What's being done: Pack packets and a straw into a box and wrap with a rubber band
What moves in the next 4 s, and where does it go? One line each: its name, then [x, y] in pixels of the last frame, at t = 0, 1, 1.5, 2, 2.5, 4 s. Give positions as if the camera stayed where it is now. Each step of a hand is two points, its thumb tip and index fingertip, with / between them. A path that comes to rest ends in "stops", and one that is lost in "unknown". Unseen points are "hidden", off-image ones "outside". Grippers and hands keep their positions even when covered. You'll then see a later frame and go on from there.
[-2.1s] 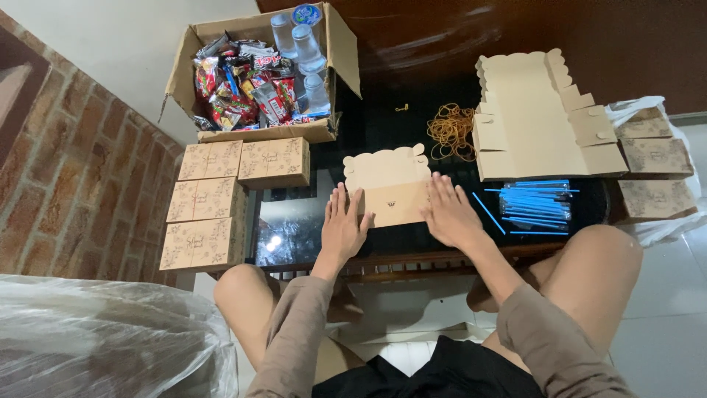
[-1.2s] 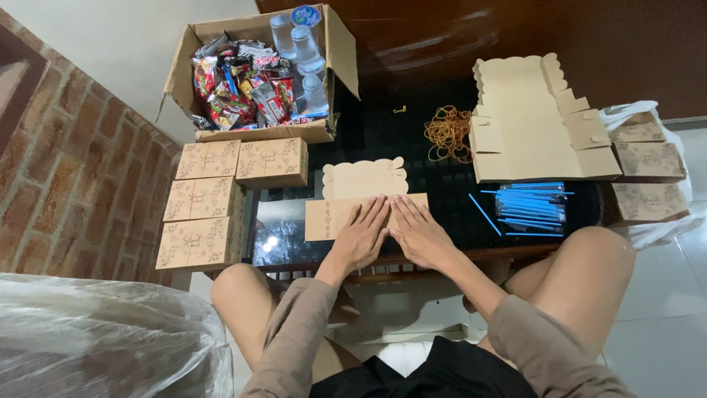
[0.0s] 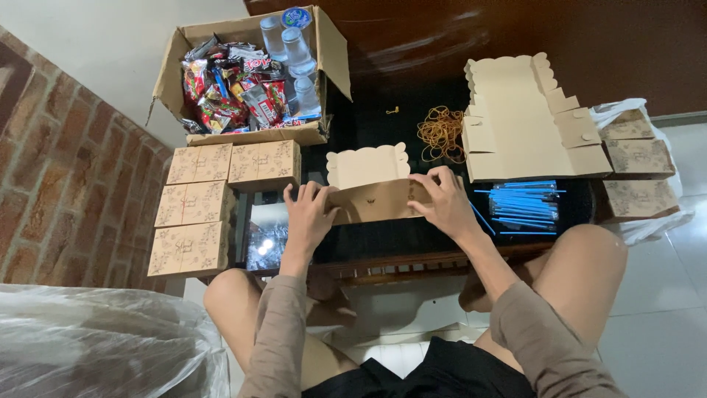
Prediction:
flat kraft cardboard box blank: [370, 188] [379, 189] [383, 198] [380, 203] stops
left hand: [336, 210]/[333, 192] [357, 235]/[357, 217] [357, 238]/[357, 222] [364, 191]/[368, 174] [361, 163]/[373, 134] [364, 188]/[348, 155]
right hand: [410, 204]/[412, 178] [415, 225]/[412, 207] [404, 226]/[417, 223] [390, 178]/[384, 168] [383, 153]/[377, 130] [385, 181]/[405, 152]

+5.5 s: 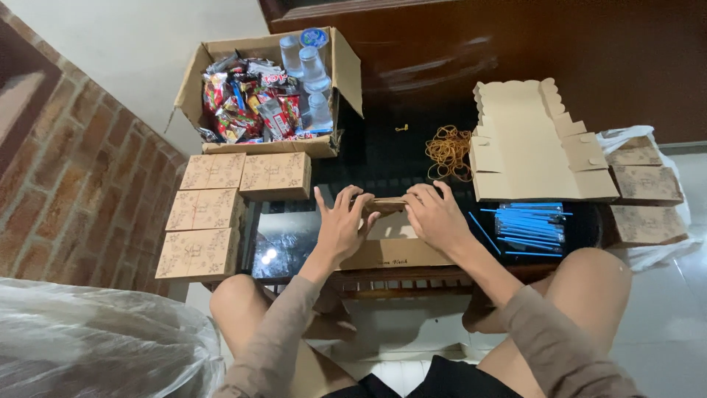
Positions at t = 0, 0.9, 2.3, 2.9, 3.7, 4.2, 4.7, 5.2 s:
flat kraft cardboard box blank: [389, 230] [385, 225] [386, 222] [372, 233] [390, 223] [397, 230] [397, 231] [394, 226]
left hand: [376, 215]/[371, 197] [359, 233]/[374, 223] [370, 230]/[377, 209] [389, 235]/[394, 205] [370, 229]/[350, 197] [357, 203]/[352, 207] [358, 207]/[348, 189] [373, 227]/[362, 213]
right hand: [405, 208]/[406, 200] [409, 223]/[403, 217] [399, 216]/[403, 193] [395, 228]/[395, 201] [405, 230]/[414, 191] [425, 198]/[434, 207] [412, 203]/[416, 194] [401, 254]/[402, 217]

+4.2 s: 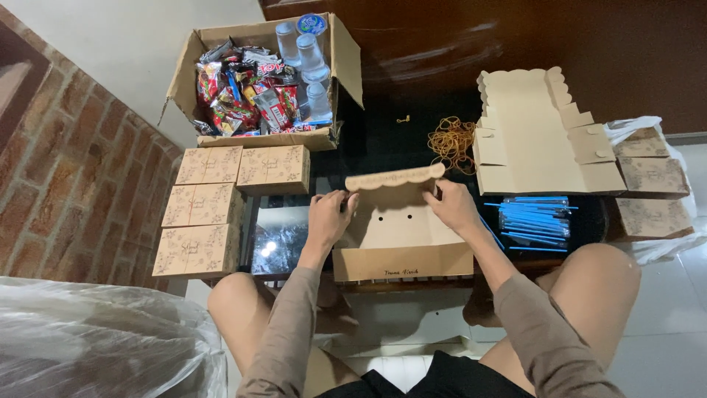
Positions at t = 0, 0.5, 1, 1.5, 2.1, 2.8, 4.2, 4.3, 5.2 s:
flat kraft cardboard box blank: [398, 226] [398, 227] [394, 222] [389, 197] [388, 192] [384, 186] [379, 186] stops
left hand: [357, 199]/[351, 203] [358, 203]/[347, 184] [374, 224]/[362, 209] [381, 251]/[391, 216] [383, 235]/[387, 204] [391, 228]/[384, 199] [394, 227]/[383, 199] [390, 226]/[383, 199] [395, 227]/[393, 203]
right hand: [427, 193]/[435, 202] [413, 198]/[417, 189] [403, 251]/[403, 213] [399, 210]/[399, 194] [407, 213]/[418, 193] [487, 185]/[468, 187] [408, 207]/[403, 202] [390, 221]/[403, 203] [375, 274]/[410, 241]

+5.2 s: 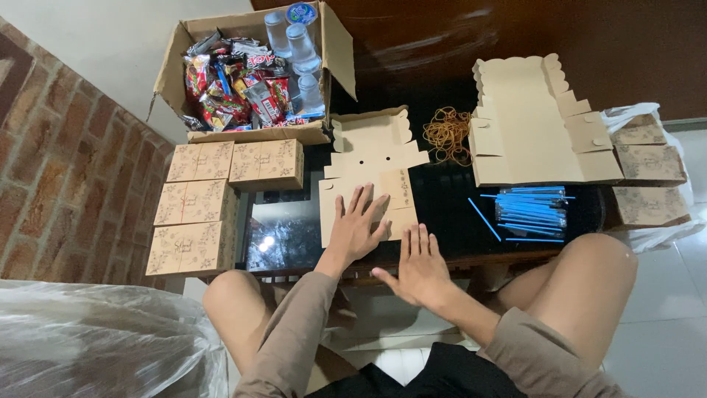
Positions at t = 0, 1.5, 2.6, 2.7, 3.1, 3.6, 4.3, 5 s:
flat kraft cardboard box blank: [372, 180] [373, 184] [370, 182] [371, 182] [370, 183] [370, 184] [370, 188] [369, 195]
left hand: [391, 221]/[388, 196] [388, 225]/[386, 200] [389, 221]/[386, 198] [390, 221]/[387, 198] [389, 222]/[387, 199] [387, 223]/[386, 200] [391, 229]/[384, 208] [395, 231]/[386, 211]
right hand: [370, 269]/[405, 234] [386, 215]/[400, 187] [382, 297]/[403, 252] [380, 294]/[403, 251] [387, 256]/[406, 222] [387, 222]/[399, 193] [392, 211]/[400, 186] [387, 212]/[399, 183]

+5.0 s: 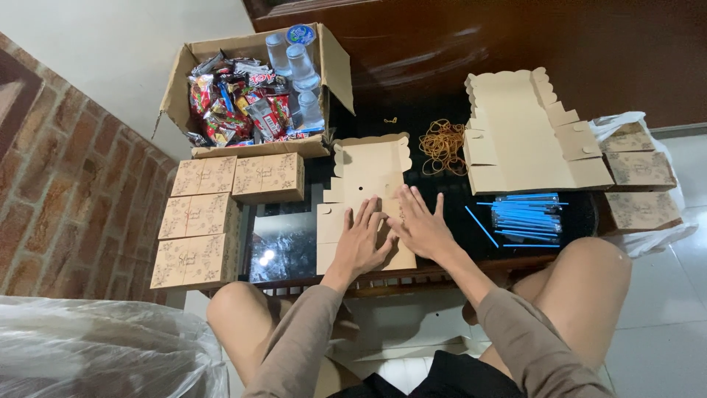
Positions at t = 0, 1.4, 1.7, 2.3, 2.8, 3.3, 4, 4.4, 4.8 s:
left hand: [395, 239]/[386, 220] [388, 237]/[394, 208] stops
right hand: [387, 221]/[398, 192] [391, 230]/[398, 208] [389, 218]/[396, 197] [396, 204]/[395, 183] [395, 204]/[409, 177] [396, 205]/[397, 180] [395, 205]/[393, 177] [392, 188]/[391, 166] [386, 170]/[388, 149]

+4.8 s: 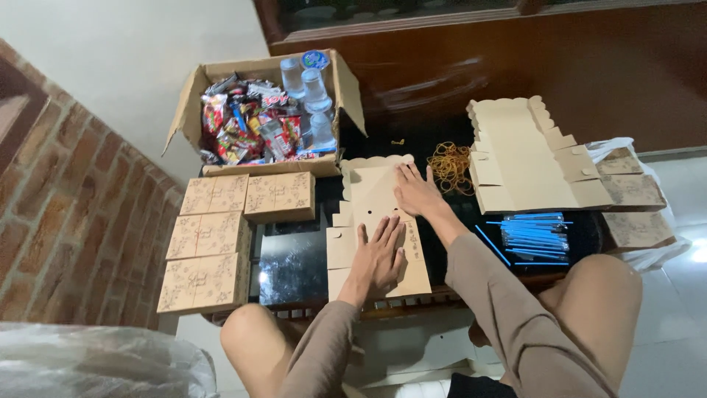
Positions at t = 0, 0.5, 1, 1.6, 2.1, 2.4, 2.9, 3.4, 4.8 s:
left hand: [402, 252]/[404, 224] [403, 251]/[403, 224] [402, 250]/[403, 222] [403, 252]/[404, 225] [403, 251]/[402, 224] [403, 251]/[404, 222] [403, 251]/[404, 223] [403, 250]/[404, 222] [383, 248]/[383, 213]
right hand: [396, 189]/[397, 169] [396, 202]/[399, 181] [398, 215]/[404, 195] [391, 185]/[397, 167] [389, 184]/[395, 167] [391, 186]/[396, 167] [391, 189]/[398, 168] [405, 266]/[413, 241] [371, 308]/[381, 255]

